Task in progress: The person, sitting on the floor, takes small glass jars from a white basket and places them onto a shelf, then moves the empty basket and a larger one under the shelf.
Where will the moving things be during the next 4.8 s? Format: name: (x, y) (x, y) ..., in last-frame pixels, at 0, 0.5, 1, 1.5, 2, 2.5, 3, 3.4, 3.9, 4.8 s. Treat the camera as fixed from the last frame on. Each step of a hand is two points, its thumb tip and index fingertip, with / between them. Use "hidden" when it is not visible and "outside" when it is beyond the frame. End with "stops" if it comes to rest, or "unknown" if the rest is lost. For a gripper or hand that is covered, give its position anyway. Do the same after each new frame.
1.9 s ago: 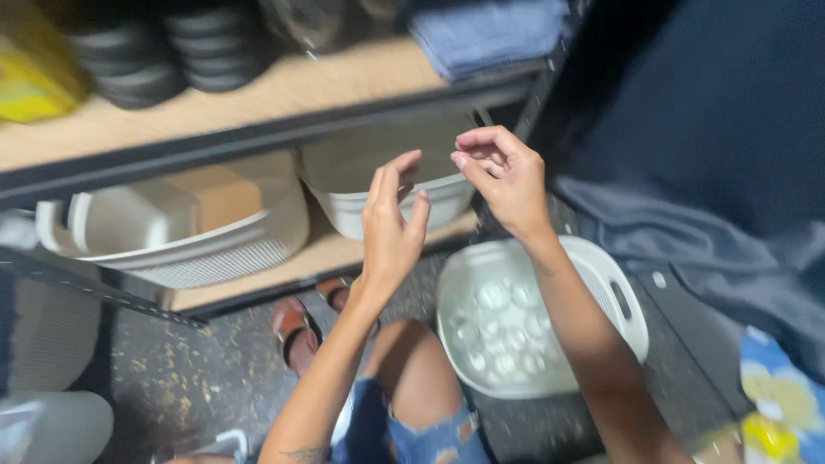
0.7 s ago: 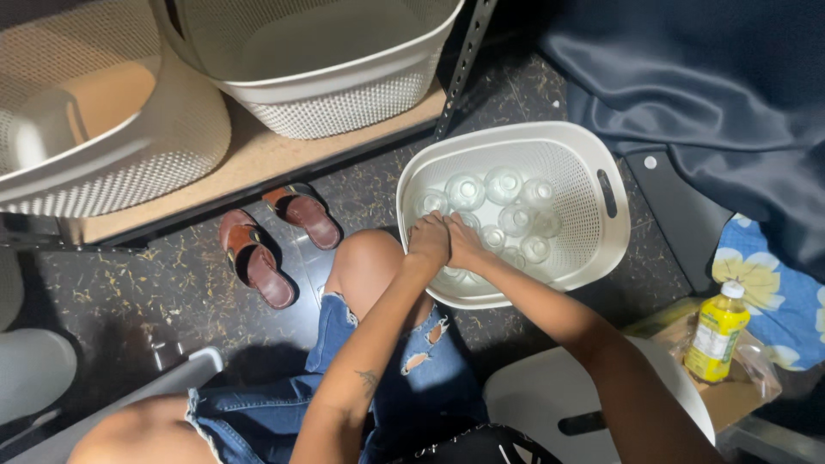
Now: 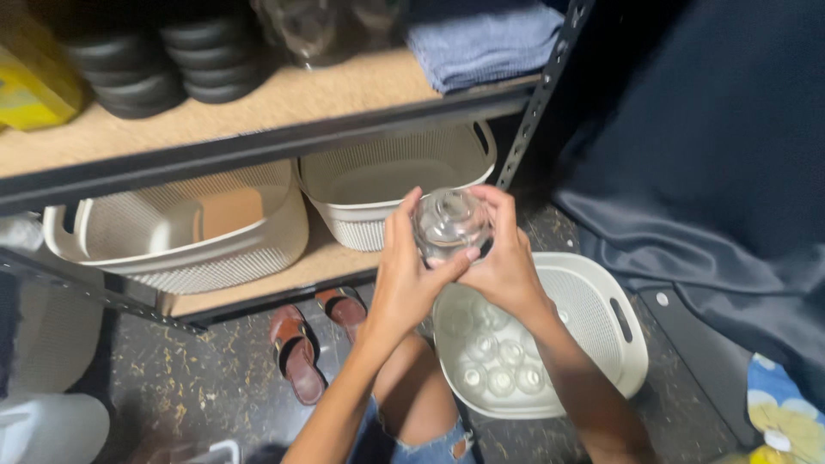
round clear glass jar: (451, 224) (371, 31) (375, 38) (379, 39) (382, 39) (384, 41) (385, 60) stops
left hand: (476, 256)/(417, 186) (397, 50)/outside (398, 57)/(336, 20) (359, 45)/(303, 25) (354, 38)/(310, 29) (341, 48)/(315, 29) (376, 92)/(338, 41) (489, 269)/(487, 232) (516, 342)/(515, 317) (524, 315)/(512, 287)
right hand: (440, 260)/(470, 184) (358, 77)/outside (370, 81)/outside (370, 84)/outside (372, 75)/outside (367, 76)/outside (411, 96)/(454, 32) (508, 252)/(512, 236) (563, 337)/(562, 321) (515, 313)/(527, 278)

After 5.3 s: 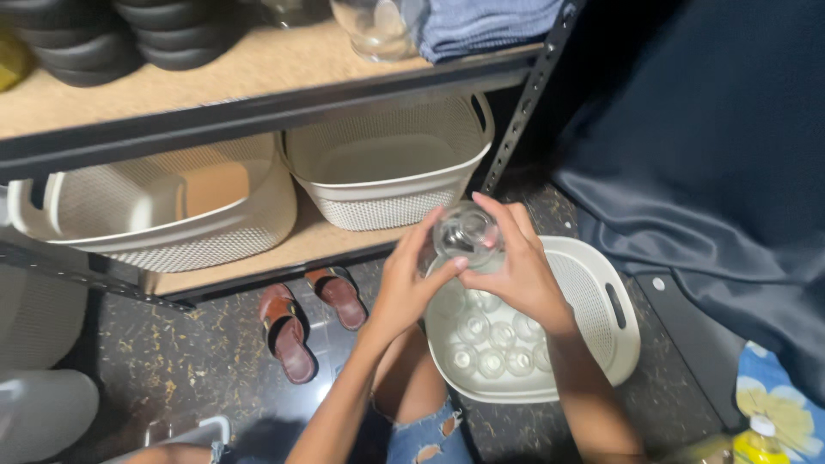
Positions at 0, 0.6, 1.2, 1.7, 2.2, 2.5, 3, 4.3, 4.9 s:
round clear glass jar: (379, 23) (379, 23) (379, 23) (379, 23) (372, 18) (367, 15) (360, 9) (380, 9) (380, 9)
round clear glass jar: (465, 236) (248, 12) (246, 13) (254, 8) (258, 9) (258, 8) (255, 9) (275, 10) (277, 22)
left hand: (466, 260)/(441, 202) (233, 29)/outside (231, 7)/outside (295, 14)/outside (302, 17)/outside (279, 30)/outside (288, 40)/outside (304, 44)/outside (415, 227)/(383, 171)
right hand: (463, 273)/(476, 198) (263, 68)/outside (258, 48)/outside (284, 73)/outside (286, 74)/outside (298, 76)/outside (351, 47)/outside outside (512, 160)/(509, 142)

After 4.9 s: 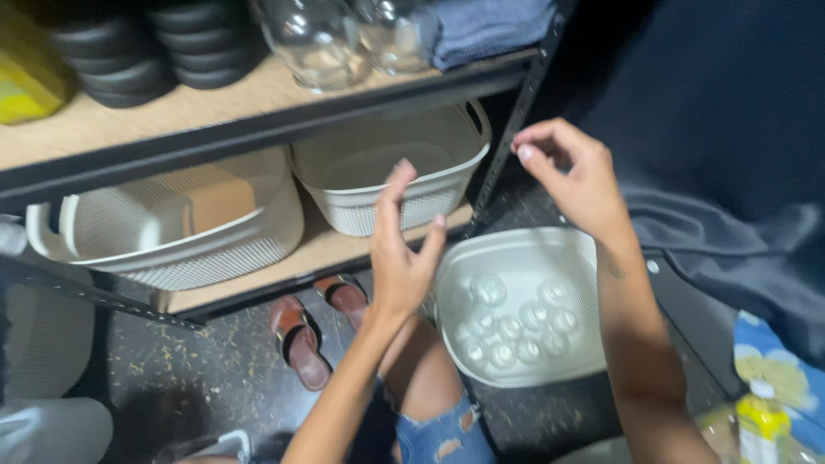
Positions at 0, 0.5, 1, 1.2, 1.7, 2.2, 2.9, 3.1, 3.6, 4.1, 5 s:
white perforated basket: (535, 307) (531, 305) (531, 304) (531, 303) (534, 303) (528, 307) (515, 300) (515, 292) (527, 295) (522, 287) outside
off-white perforated basket: (391, 165) (391, 165) (391, 165) (391, 165) (391, 165) (391, 165) (391, 165) (391, 165) (395, 171) (397, 174) (381, 288)
left hand: (440, 219)/(410, 169) (445, 315)/(432, 293) (445, 301)/(440, 304) (440, 289)/(435, 293) (440, 280)/(434, 280) (433, 292)/(426, 282) (426, 282)/(424, 282) (435, 288)/(426, 282) (375, 215)/(373, 207) (365, 194)/(367, 196) (342, 331)/(336, 338)
right hand: (522, 153)/(518, 138) (602, 290)/(608, 280) (625, 287)/(621, 294) (615, 290)/(616, 303) (628, 291)/(623, 304) (623, 297)/(620, 310) (616, 285)/(612, 296) (617, 284)/(612, 296) (620, 280)/(615, 292) (614, 274)/(611, 286) (417, 335)/(434, 288)

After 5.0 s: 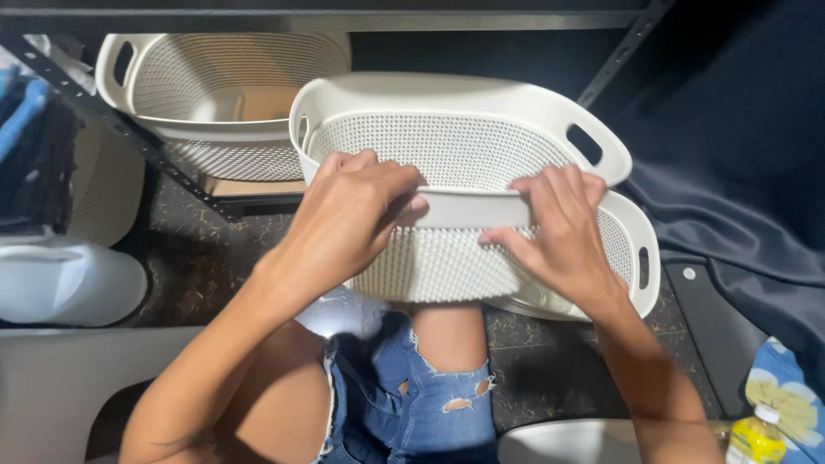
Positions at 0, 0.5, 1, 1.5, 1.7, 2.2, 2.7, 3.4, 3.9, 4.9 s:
off-white perforated basket: (458, 180) (518, 189) (550, 191) (368, 202) (293, 223) (304, 205) (284, 168) (236, 80) (223, 69) (289, 85)
cream perforated basket: (219, 103) (221, 106) (271, 146) (254, 239) (280, 284) (299, 300) (294, 190) (252, 124) (237, 112) (287, 143)
left hand: (420, 203)/(410, 210) (279, 145)/(274, 120) (336, 197)/(358, 182) (384, 282)/(399, 266) (389, 298)/(403, 288) (368, 329)/(369, 332) (301, 255)/(347, 227) (273, 104)/(279, 110) (243, 85)/(255, 109) (492, 231)/(505, 217)
right hand: (479, 237)/(511, 191) (525, 270)/(584, 242) (589, 296)/(676, 267) (407, 247)/(470, 201) (361, 265)/(372, 247) (355, 284)/(360, 281) (336, 258)/(331, 243) (358, 136)/(381, 103) (328, 111)/(354, 86) (514, 244)/(522, 220)

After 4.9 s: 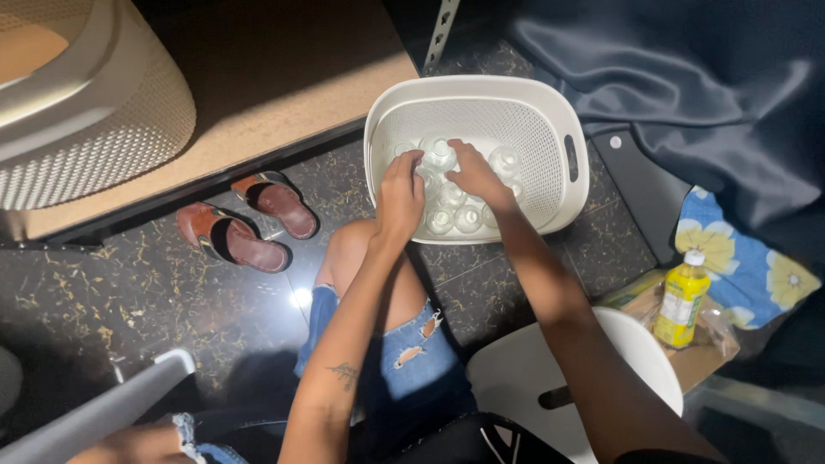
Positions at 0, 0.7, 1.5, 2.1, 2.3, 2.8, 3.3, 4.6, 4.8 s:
small clear glass jar: (440, 153) (440, 153) (440, 153) (440, 153) (440, 153) (495, 167) (489, 170) hidden hidden
left hand: (414, 175)/(424, 154) (413, 176)/(417, 158) (463, 187)/(469, 174) (455, 202)/(469, 193) (462, 219)/(475, 188) (481, 198)/(478, 161) (474, 207)/(474, 165) (366, 49)/(352, 52) (367, 25)/(355, 27)
right hand: (446, 173)/(447, 141) (444, 172)/(428, 150) (469, 186)/(463, 151) (469, 197)/(469, 161) (472, 210)/(475, 172) (488, 188)/(485, 155) (476, 189)/(490, 138) (354, 54)/(358, 51) (353, 31)/(358, 29)

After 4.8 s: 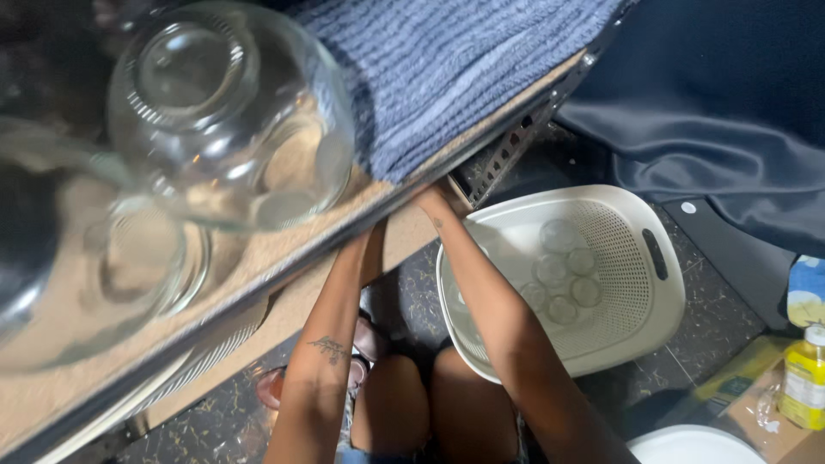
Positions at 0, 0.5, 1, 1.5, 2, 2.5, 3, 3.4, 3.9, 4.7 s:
small clear glass jar: hidden hidden hidden (386, 148) (386, 148) (370, 158) (375, 165) (379, 172) (420, 195) (451, 191)
left hand: (406, 172)/(393, 168) (401, 161)/(393, 150) (421, 223)/(412, 205) (479, 351)/(489, 334) (464, 341)/(481, 323) (390, 152)/(381, 156) (341, 130)/(331, 121) (383, 164)/(361, 160) (434, 220)/(399, 194) (460, 222)/(425, 185)
right hand: (394, 181)/(398, 176) (399, 160)/(402, 153) (429, 218)/(431, 186) (486, 346)/(483, 332) (493, 355)/(491, 344) (450, 253)/(446, 232) (369, 131)/(374, 125) (379, 157)/(389, 152) (446, 207)/(435, 188) (523, 231)/(509, 213)

